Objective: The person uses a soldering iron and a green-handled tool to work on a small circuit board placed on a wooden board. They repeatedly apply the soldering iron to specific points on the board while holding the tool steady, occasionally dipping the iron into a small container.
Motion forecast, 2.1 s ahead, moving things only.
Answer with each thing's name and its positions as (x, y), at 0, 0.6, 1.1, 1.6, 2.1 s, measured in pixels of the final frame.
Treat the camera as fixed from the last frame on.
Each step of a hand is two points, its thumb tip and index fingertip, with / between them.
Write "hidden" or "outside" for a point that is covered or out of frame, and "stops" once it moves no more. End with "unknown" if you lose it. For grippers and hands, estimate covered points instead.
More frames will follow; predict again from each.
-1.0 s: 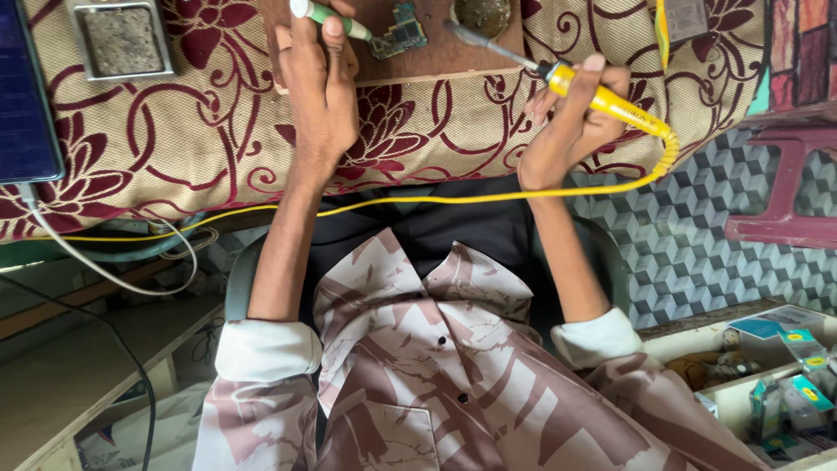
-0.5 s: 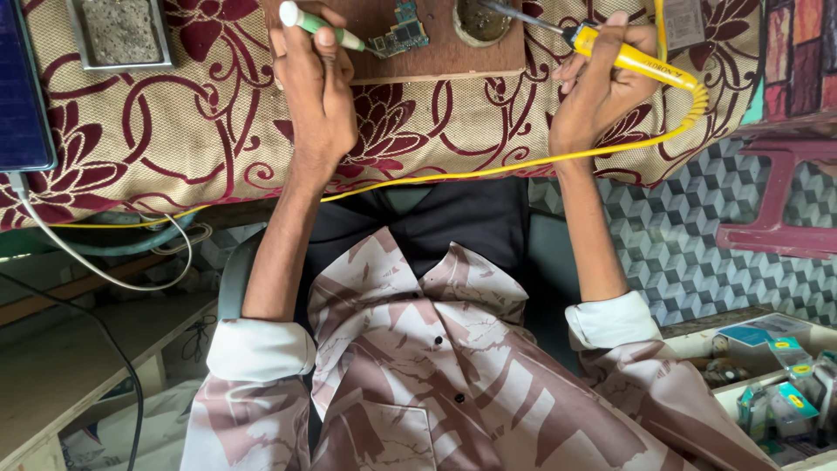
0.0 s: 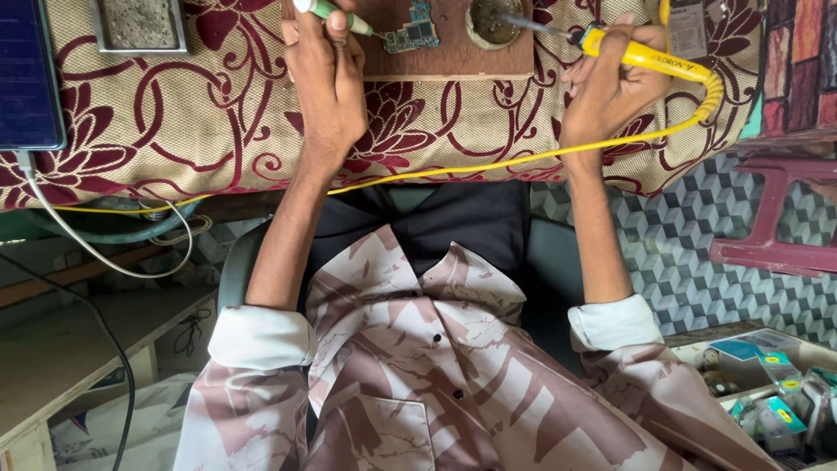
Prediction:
yellow soldering iron: (602, 43) (601, 46) (601, 75) (547, 82) (538, 99)
green-handled tool with white cap: (337, 16) (344, 16) (343, 24) (338, 41) (332, 47)
left hand: (340, 19)/outside (348, 23)/(360, 18) (342, 51)/(354, 32) (340, 59)/(346, 50) (331, 65)/(340, 55)
right hand: (622, 19)/(605, 49) (615, 27)/(610, 51) (600, 78)/(613, 61) (564, 71)/(551, 70) (558, 89)/(541, 91)

